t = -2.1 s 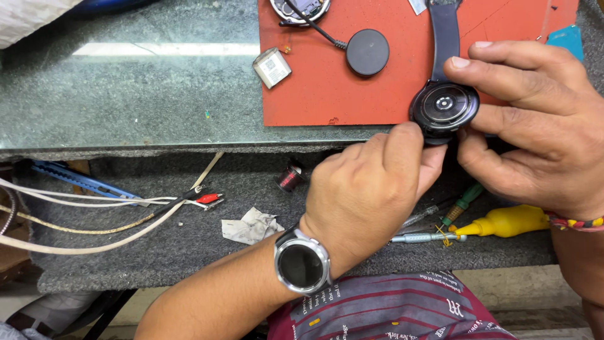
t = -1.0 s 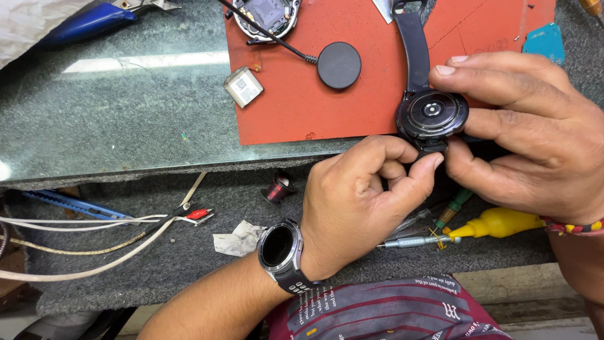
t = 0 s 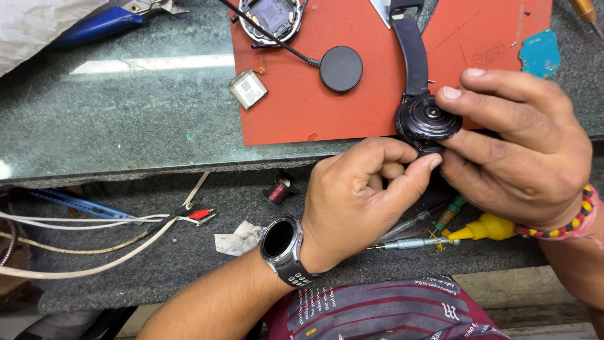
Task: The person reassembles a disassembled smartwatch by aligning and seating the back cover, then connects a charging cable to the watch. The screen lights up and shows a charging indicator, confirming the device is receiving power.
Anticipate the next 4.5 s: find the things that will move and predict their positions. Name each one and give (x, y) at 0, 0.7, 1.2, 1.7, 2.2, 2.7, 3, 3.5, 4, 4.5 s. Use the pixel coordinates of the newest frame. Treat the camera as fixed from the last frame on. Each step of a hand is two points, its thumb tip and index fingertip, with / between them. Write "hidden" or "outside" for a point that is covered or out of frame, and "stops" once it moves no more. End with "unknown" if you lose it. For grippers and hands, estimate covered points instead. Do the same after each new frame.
black smartwatch with strap: (424, 122) (425, 125) (436, 151) (453, 174) (457, 179) (456, 163) (457, 162) (447, 168) (456, 177) (457, 204)
round black watch back cover: (432, 115) (429, 123) (434, 151) (453, 184) (454, 188) (458, 175) (460, 171) (449, 177) (454, 186) (444, 210)
left hand: (430, 168)/(408, 161) (431, 169)/(412, 162) (447, 199)/(433, 196) (432, 203)/(430, 163) (432, 205)/(435, 171) (426, 192)/(432, 163) (426, 189)/(435, 165) (431, 198)/(432, 166) (447, 205)/(441, 172) (442, 223)/(435, 172)
right hand: (437, 142)/(449, 131) (447, 147)/(470, 134) (452, 155)/(453, 143) (472, 195)/(480, 191) (457, 212)/(476, 162) (444, 196)/(478, 162) (434, 194)/(491, 147) (433, 191)/(480, 153) (463, 194)/(470, 163) (493, 195)/(490, 169)

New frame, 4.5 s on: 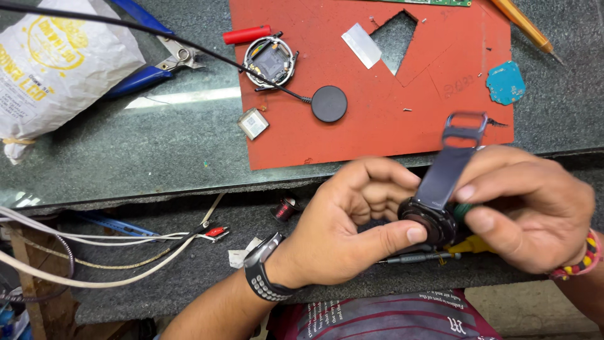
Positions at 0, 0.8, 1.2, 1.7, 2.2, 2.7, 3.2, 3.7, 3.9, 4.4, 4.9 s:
black smartwatch with strap: (429, 217) (449, 177) (343, 102) (333, 98) (329, 109) stops
left hand: (416, 234)/(409, 190) (418, 213)/(419, 203) (356, 214)/(358, 219) (362, 235)/(345, 228) (360, 236)/(341, 231) (323, 176)/(317, 152) (322, 157)/(327, 118) (313, 162)/(328, 119) (308, 152)/(328, 119) (307, 168)/(327, 132) (310, 171)/(325, 134)
right hand: (469, 209)/(463, 185) (465, 178)/(454, 144) (353, 75)/(340, 74) (336, 86)/(332, 69) (331, 18)/(354, 36) (509, 137)/(496, 124) (492, 220)/(484, 201) (491, 239)/(482, 220) (490, 240)/(483, 222) (483, 242)/(480, 225) (483, 236)/(479, 217)

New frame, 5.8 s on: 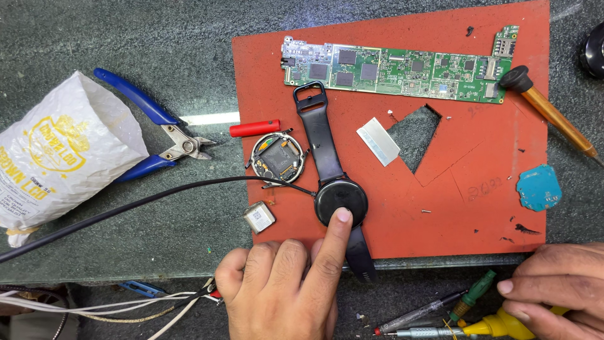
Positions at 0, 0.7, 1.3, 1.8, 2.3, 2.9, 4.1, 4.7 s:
black smartwatch with strap: (341, 203) (341, 203) (341, 203) (341, 203) (341, 203) (341, 203) (344, 220) (348, 225)
black charging puck with cable: (315, 195) (315, 195) (315, 195) (315, 195) (315, 195) (315, 195) (320, 211) (326, 212)
left hand: (325, 252)/(338, 215) (328, 259)/(337, 211) (327, 264)/(335, 215) (326, 256)/(339, 221) (324, 267)/(308, 241) outside (332, 250)/(315, 231) (338, 263)/(322, 236)
right hand: (511, 302)/(512, 286) (508, 301)/(506, 280) (507, 298)/(507, 278) (511, 282)/(511, 263) (511, 267)/(509, 249) (507, 253)/(506, 235) (357, 216)/(355, 173) (363, 219)/(362, 202)

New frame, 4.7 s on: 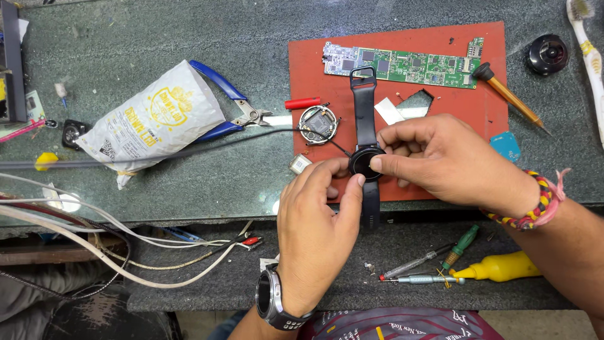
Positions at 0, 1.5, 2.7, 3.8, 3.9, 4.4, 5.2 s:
black smartwatch with strap: (367, 162) (366, 161) (363, 180) (361, 179) (361, 179) (358, 179) (358, 183)
black charging puck with cable: (350, 156) (348, 155) (347, 171) (345, 169) stops
left hand: (361, 182)/(349, 166) (362, 185)/(350, 168) (362, 188)/(330, 163) (357, 186)/(328, 163) (356, 186)/(328, 165) (353, 185)/(327, 165) (352, 189)/(330, 170)
right hand: (376, 166)/(374, 162) (371, 168)/(371, 147) (376, 181)/(369, 169) (371, 180)/(366, 132) (370, 180)/(366, 131) (418, 188)/(404, 134) (448, 225)/(450, 193)

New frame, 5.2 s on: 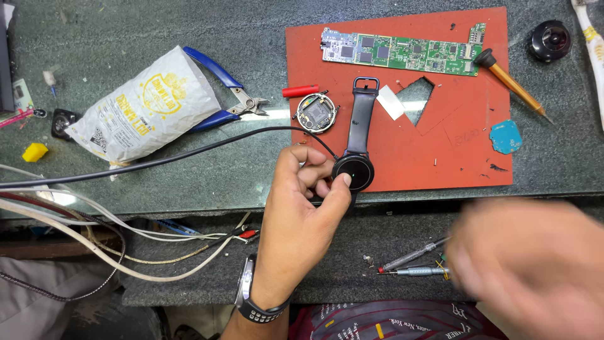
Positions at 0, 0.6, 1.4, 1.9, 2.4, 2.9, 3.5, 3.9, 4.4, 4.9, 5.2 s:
black smartwatch with strap: (353, 173) (359, 179) (361, 177) (363, 177) (363, 177) (361, 177) (364, 172) (361, 172) (362, 173) (347, 192) (347, 193)
black charging puck with cable: (337, 160) (343, 166) (339, 157) (337, 150) (345, 162) (346, 162) (347, 157) (350, 158) (359, 156) (363, 135) (362, 137)
left hand: (347, 179)/(324, 159) (354, 187)/(331, 165) (376, 200)/(357, 149) (380, 197)/(344, 153) (378, 194)/(343, 164) (379, 194)/(338, 166) (381, 194)/(327, 159) (367, 183)/(320, 151) (372, 188)/(327, 146) stops
right hand: (444, 214)/(446, 182) (375, 184)/(387, 150) (378, 178)/(392, 150) (377, 178)/(390, 150) (376, 176)/(379, 155) (377, 175)/(381, 153) (384, 170)/(393, 135) (385, 177)/(397, 145) (376, 186)/(353, 180) (376, 194)/(347, 172) (375, 194)/(347, 173)

